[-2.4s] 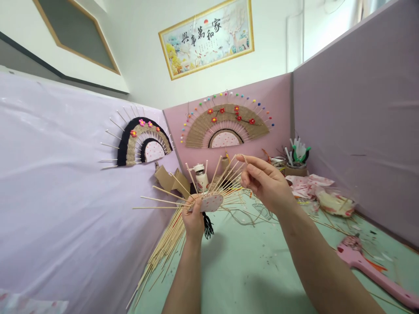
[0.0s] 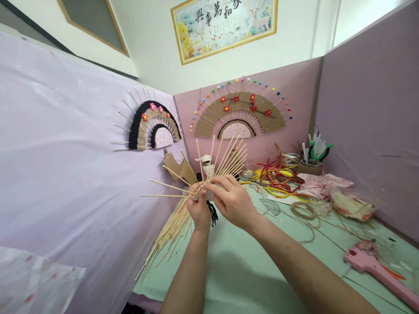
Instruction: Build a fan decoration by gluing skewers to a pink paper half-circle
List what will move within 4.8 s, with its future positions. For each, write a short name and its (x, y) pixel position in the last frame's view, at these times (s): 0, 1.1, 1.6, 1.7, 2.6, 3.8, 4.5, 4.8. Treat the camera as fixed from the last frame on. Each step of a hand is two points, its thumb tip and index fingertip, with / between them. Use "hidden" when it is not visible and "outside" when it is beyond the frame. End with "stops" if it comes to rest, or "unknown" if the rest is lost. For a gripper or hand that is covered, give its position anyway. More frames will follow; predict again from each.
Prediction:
pink half-circle fan with wooden skewers: (209, 187) (208, 187) (217, 187) (220, 187) (231, 188) (218, 187) stops
jute twine strand: (270, 209) (241, 209) (235, 205) (234, 205) (245, 209) (243, 204) (254, 204) (257, 202)
left hand: (204, 188)/(203, 184) (192, 186)/(193, 183) (199, 186)/(204, 181) (201, 186)/(207, 180) (228, 191)/(223, 191) (218, 189)/(215, 188) (213, 188)/(211, 188) (216, 189)/(213, 188)
right hand: (216, 191)/(203, 185) (223, 197)/(233, 203) (237, 199)/(243, 193) (238, 198)/(243, 193) (246, 194)/(251, 187) (249, 190)/(249, 194) (264, 168)/(264, 168) (254, 157)/(252, 157)

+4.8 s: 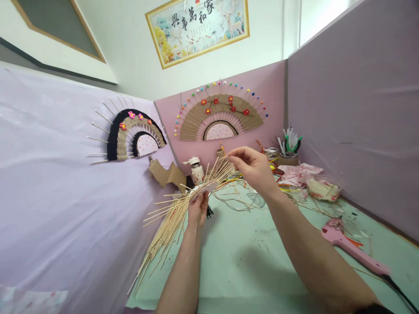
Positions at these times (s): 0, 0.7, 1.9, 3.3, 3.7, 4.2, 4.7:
pink half-circle fan with wooden skewers: (204, 190) (204, 188) (216, 192) (204, 189) (199, 189) (204, 190) (206, 190)
jute twine strand: (236, 199) (228, 198) (282, 230) (223, 200) (242, 200) (244, 199) (246, 199)
left hand: (203, 191)/(200, 190) (201, 190)/(199, 191) (215, 197)/(213, 192) (195, 191)/(197, 190) (191, 190)/(192, 192) (200, 192)/(199, 192) (200, 193)/(200, 193)
right hand: (230, 157)/(229, 157) (232, 196)/(230, 197) (226, 198)/(222, 189) (224, 199)/(226, 204) (247, 179)/(249, 179) (251, 170)/(252, 167) (253, 161)/(251, 162)

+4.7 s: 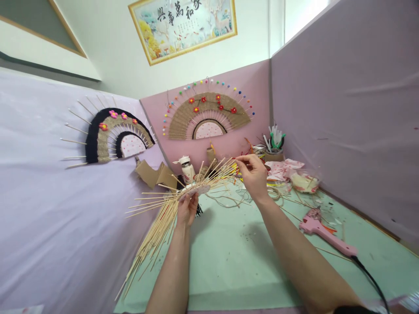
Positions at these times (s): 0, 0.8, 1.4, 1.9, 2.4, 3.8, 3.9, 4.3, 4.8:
jute twine strand: (232, 196) (231, 195) (232, 197) (232, 198) (231, 197) (270, 224) stops
left hand: (189, 193)/(189, 192) (189, 192)/(189, 193) (188, 192)/(188, 193) (188, 193)/(188, 193) (186, 191)/(187, 193) (180, 191)/(185, 189) stops
right hand: (238, 159)/(236, 161) (238, 157)/(236, 158) (236, 157)/(234, 159) (236, 158)/(234, 159) (236, 159)/(233, 161) (205, 197)/(197, 186) (204, 197)/(196, 184) (202, 198)/(196, 184) (203, 194)/(198, 184)

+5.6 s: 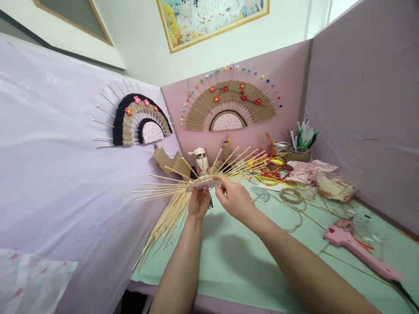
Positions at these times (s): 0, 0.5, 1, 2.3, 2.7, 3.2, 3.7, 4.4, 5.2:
jute twine strand: (295, 228) (295, 228) (222, 191) (254, 187) (243, 190) (229, 192) (226, 192) (289, 226) (289, 226)
left hand: (192, 182)/(198, 181) (189, 182)/(195, 181) (184, 185)/(189, 184) (195, 182)/(198, 182) (187, 182)/(192, 182) (187, 183)/(192, 183) (189, 182)/(194, 181) (199, 183)/(201, 181) (193, 181)/(198, 181)
right hand: (219, 187)/(212, 178) (217, 187)/(210, 177) (222, 198)/(224, 190) (265, 150)/(264, 154) (246, 175)/(247, 180) (234, 197)/(234, 198) (229, 185)/(227, 186) (223, 189)/(220, 178) (225, 189)/(222, 178)

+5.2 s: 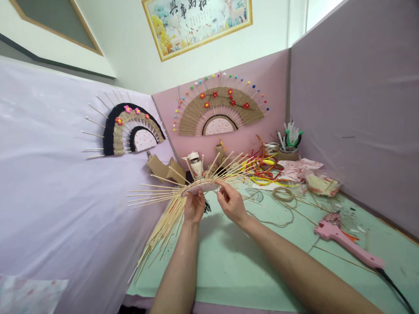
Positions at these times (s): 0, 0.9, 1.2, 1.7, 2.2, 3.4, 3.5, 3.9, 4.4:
pink half-circle fan with wooden skewers: (200, 187) (197, 186) (199, 186) (208, 184) (215, 180) (204, 192) (203, 192) (199, 190) (207, 192)
jute twine strand: (280, 225) (220, 192) (219, 192) (277, 225) (230, 207) (236, 197) (236, 197) (247, 197) (263, 198)
left hand: (187, 186)/(192, 186) (181, 188)/(187, 187) (182, 190)/(187, 191) (200, 185)/(206, 189) (224, 193)/(229, 194) (211, 193)/(214, 193) (211, 192)/(211, 193) (208, 191)/(206, 190) (219, 195)/(215, 190)
right hand: (218, 192)/(215, 181) (220, 190)/(222, 191) (215, 195)/(223, 189) (221, 187)/(218, 183) (226, 185)/(224, 183) (239, 193)/(239, 197) (239, 193)/(239, 198) (254, 185)/(255, 182) (276, 178)/(274, 173)

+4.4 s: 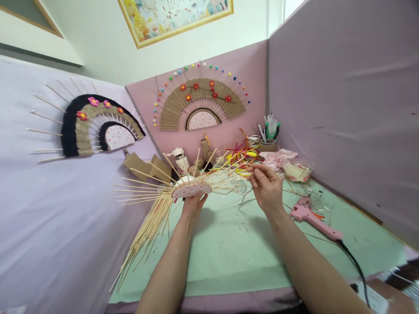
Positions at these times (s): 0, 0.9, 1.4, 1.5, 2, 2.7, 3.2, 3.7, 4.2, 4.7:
pink half-circle fan with wooden skewers: (191, 188) (189, 188) (187, 190) (190, 190) (191, 191) (199, 194) (198, 193) (199, 193) (185, 187) (188, 189)
jute twine strand: (244, 190) (241, 194) (216, 202) (217, 202) (224, 193) (250, 208) (250, 208) (250, 208) (220, 196) (245, 206)
left hand: (203, 191)/(199, 186) (198, 189)/(196, 186) (197, 190)/(196, 185) (200, 191)/(199, 185) (201, 190)/(200, 185) (211, 195)/(210, 190) (208, 194)/(208, 188) (208, 194)/(209, 188) (192, 188)/(193, 185) (194, 194)/(198, 190)
right hand: (254, 170)/(253, 166) (242, 177)/(238, 175) (223, 206)/(218, 210) (224, 207)/(220, 211) (227, 195)/(230, 192) (216, 208)/(218, 205) (220, 203)/(221, 201) (221, 202)/(223, 201) (225, 199)/(228, 206) (262, 168)/(263, 174)

